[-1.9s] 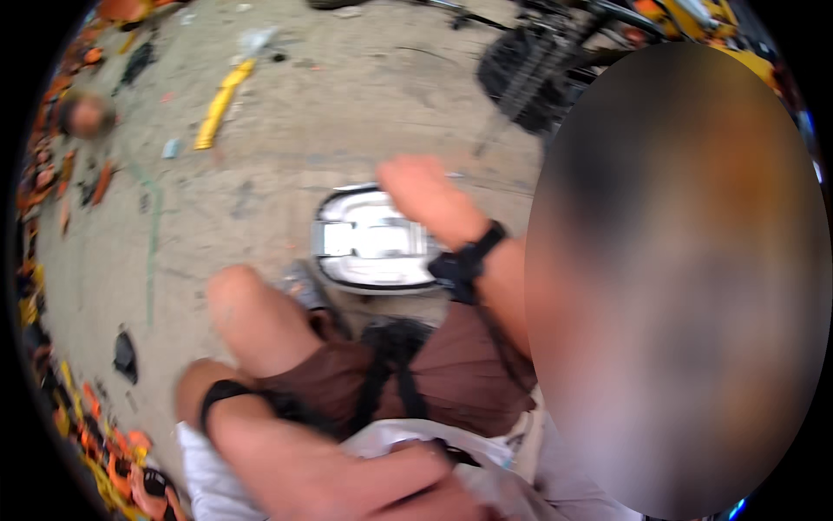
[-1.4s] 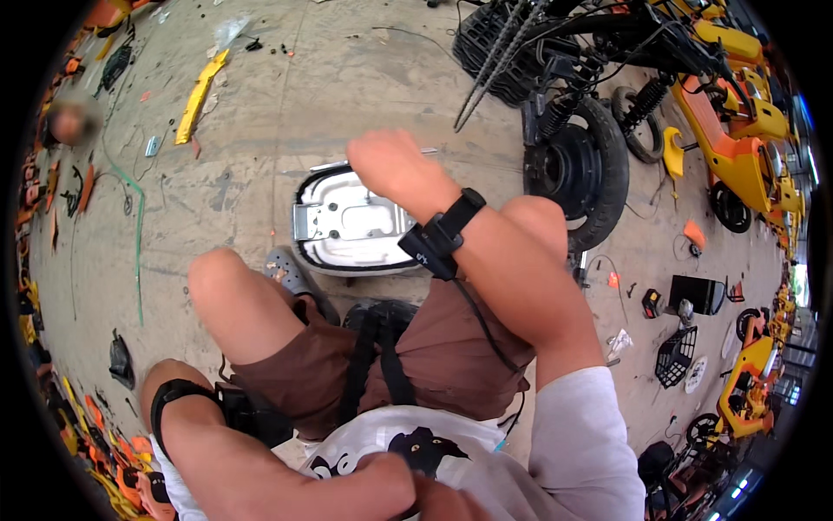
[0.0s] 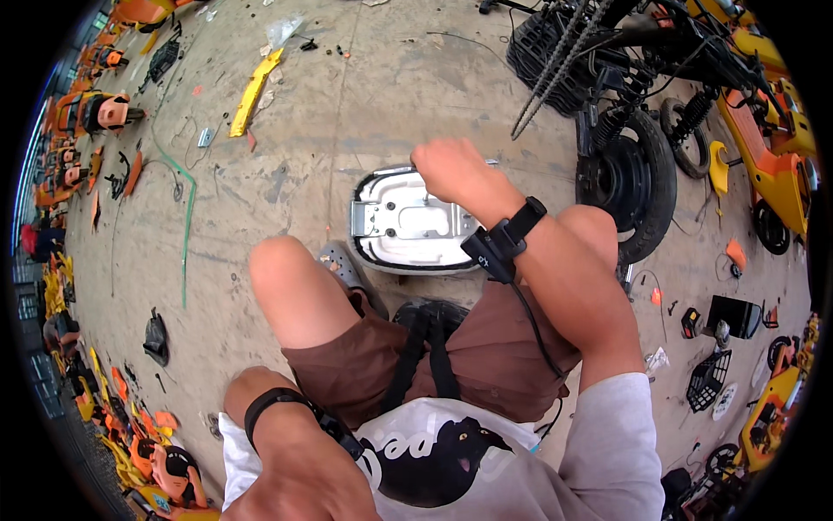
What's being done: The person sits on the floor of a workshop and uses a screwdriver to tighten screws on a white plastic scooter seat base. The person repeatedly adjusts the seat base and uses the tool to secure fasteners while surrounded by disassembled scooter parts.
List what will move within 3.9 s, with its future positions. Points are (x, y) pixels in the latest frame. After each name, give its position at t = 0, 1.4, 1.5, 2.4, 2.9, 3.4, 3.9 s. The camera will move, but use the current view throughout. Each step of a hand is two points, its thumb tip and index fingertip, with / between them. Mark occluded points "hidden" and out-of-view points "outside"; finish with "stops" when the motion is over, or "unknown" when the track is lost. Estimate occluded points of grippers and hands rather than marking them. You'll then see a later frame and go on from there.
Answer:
metal T-handle socket wrench: (436, 165) (413, 158) (415, 158) (394, 153) (412, 157) (398, 150) (395, 157)
left hand: outside (406, 193)/(390, 197) (407, 192)/(394, 196) (386, 173)/(381, 174) (395, 170)/(384, 171) (392, 186)/(384, 185) (391, 168)/(392, 149)
right hand: (438, 170)/(429, 172) (430, 167)/(428, 164) (416, 177)/(422, 169) (398, 188)/(403, 169) (402, 175)/(406, 177) (405, 182)/(408, 179) (417, 191)/(417, 188)

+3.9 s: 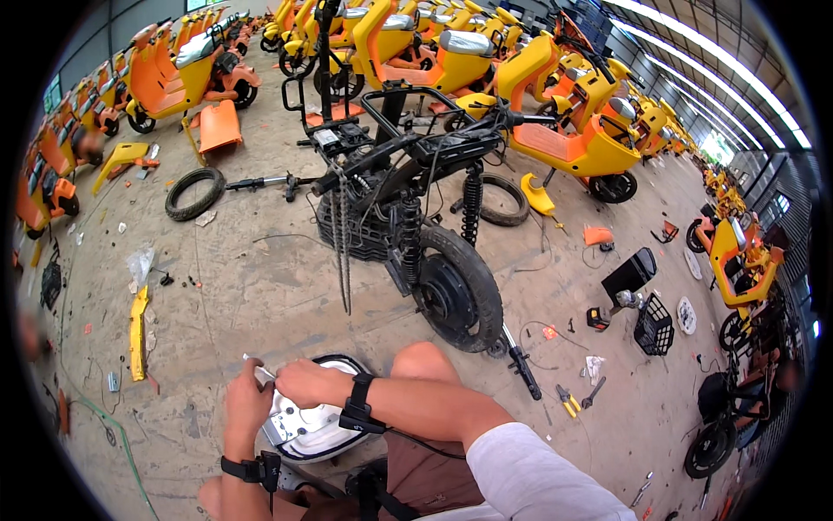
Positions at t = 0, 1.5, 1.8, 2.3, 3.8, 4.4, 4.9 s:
metal T-handle socket wrench: (268, 375) hidden (280, 356) (281, 353) (292, 352) stops
left hand: (269, 386)/(263, 370) (297, 377)/(292, 372) (300, 371)/(295, 368) (305, 372)/(287, 357) (302, 377)/(300, 372) (299, 368)/(290, 362) (302, 379)/(297, 373)
right hand: (297, 393)/(297, 391) (299, 382)/(289, 372) (300, 375)/(291, 365) (304, 377)/(298, 372) (299, 364)/(302, 360) (316, 371)/(309, 370) (310, 373)/(298, 356)

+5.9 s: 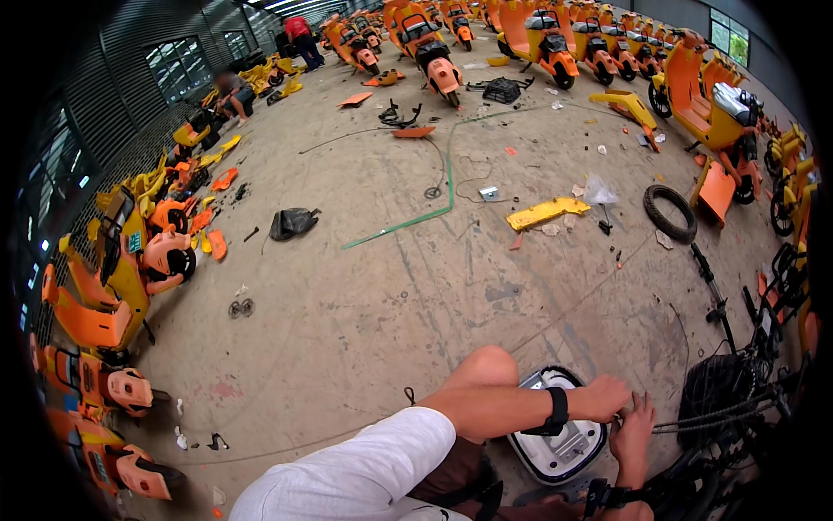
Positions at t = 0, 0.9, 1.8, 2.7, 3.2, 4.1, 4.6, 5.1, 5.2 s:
metal T-handle socket wrench: (620, 414) hidden hidden (615, 388) (603, 374) (609, 392) (610, 394) (615, 395) (620, 400)
left hand: (606, 415)/(611, 407) (612, 412)/(615, 405) (602, 404)/(603, 401) (590, 410)/(582, 405) (598, 382)/(615, 373) (595, 417)/(595, 409) (594, 392)/(605, 375) (604, 394)/(620, 382) (602, 398)/(622, 389)
right hand: (615, 424)/(621, 406) (615, 423)/(619, 412) (607, 413)/(608, 402) (592, 401)/(595, 395) (588, 401)/(587, 398) (601, 425)/(611, 402) (626, 421)/(632, 413) (591, 423)/(600, 428) (591, 419)/(600, 425)

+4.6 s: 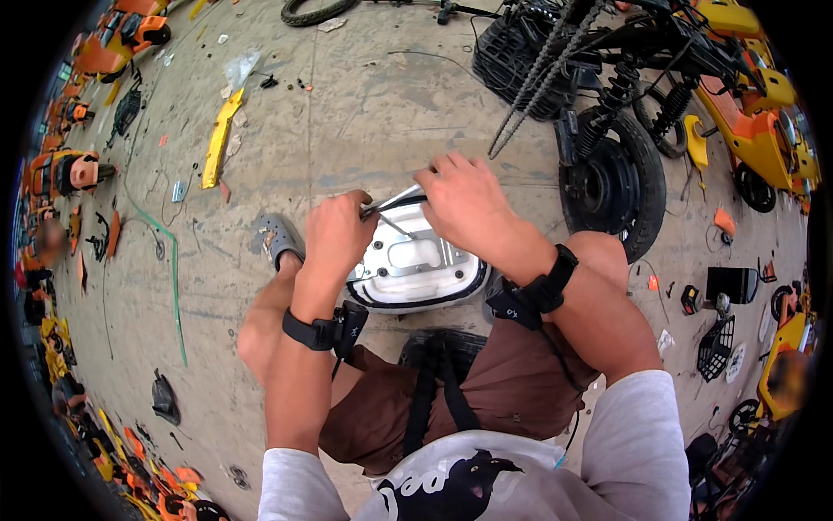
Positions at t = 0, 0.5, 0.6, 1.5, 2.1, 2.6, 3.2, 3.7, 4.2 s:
metal T-handle socket wrench: (388, 203) (394, 196) (405, 192) (383, 215) (385, 235) (412, 207) (428, 187) (416, 206) (452, 214)
left hand: (374, 220)/(364, 195) (383, 211)/(384, 181) (387, 215)/(394, 182) (377, 222)/(367, 218) (389, 214)/(369, 236) (391, 204)/(384, 200) (431, 256)/(430, 255) (407, 256)/(400, 246) (408, 239)/(403, 230)
right hand: (436, 202)/(431, 189) (409, 245)/(426, 233) (403, 244)/(422, 232) (430, 212)/(429, 205) (408, 240)/(422, 218) (439, 225)/(436, 219) (437, 197)/(440, 187) (443, 217)/(443, 209) (475, 226)/(468, 215)

